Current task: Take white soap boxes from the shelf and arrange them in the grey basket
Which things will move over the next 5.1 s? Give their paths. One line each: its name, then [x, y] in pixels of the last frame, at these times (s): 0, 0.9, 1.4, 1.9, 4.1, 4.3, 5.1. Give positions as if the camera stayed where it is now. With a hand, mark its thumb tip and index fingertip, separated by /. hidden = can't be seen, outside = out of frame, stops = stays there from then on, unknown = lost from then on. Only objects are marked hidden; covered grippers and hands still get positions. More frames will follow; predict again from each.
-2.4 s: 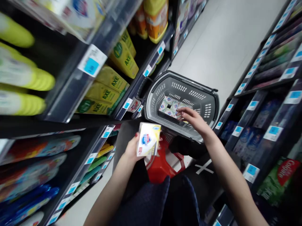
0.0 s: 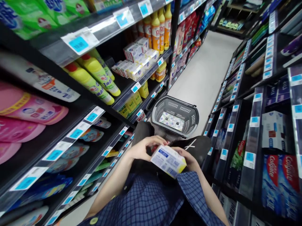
white and yellow soap box: [168, 161] [182, 119] [181, 121] stops
left hand: [158, 161]/[165, 146] [138, 134]/[131, 131] [136, 136]/[128, 132] [139, 132]/[130, 131] [139, 76]/[130, 68] [141, 75]/[131, 66] [139, 74]/[126, 65]
right hand: [178, 150]/[167, 151] [181, 122]/[186, 121] stops

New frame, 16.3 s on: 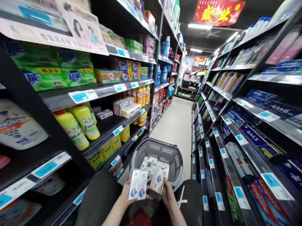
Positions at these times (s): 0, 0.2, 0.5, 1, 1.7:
white and yellow soap box: [158, 179] [161, 179] [165, 180] [164, 173] [165, 171]
white and pink soap box: [134, 185] [124, 185] [118, 184] [121, 182] [121, 183]
white and pink soap box: [143, 185] [132, 183] [127, 183] [130, 180] [130, 182]
left hand: [131, 177]/[144, 176] [120, 179]/[137, 175] [115, 178]/[133, 174] [118, 177]/[134, 171] [117, 175]/[133, 172]

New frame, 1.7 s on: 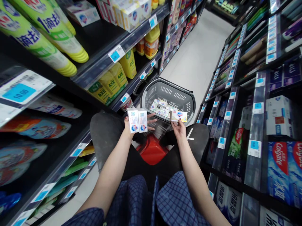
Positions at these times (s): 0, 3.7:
white and yellow soap box: [178, 116] [163, 110]
right hand: [179, 119]/[181, 120] [158, 110]/[165, 111]

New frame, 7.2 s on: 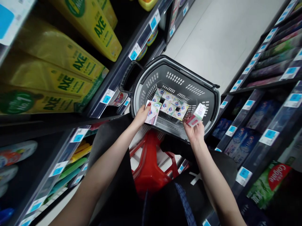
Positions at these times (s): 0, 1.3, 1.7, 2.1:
white and pink soap box: [197, 116] [177, 107] [176, 105] [176, 103]
left hand: [150, 104]/[152, 108] [145, 99]/[147, 107] [147, 100]/[148, 106] [147, 101]/[148, 107]
right hand: [196, 115]/[194, 112] [177, 107]/[179, 108] [176, 103]/[178, 104] [172, 108]/[182, 100]

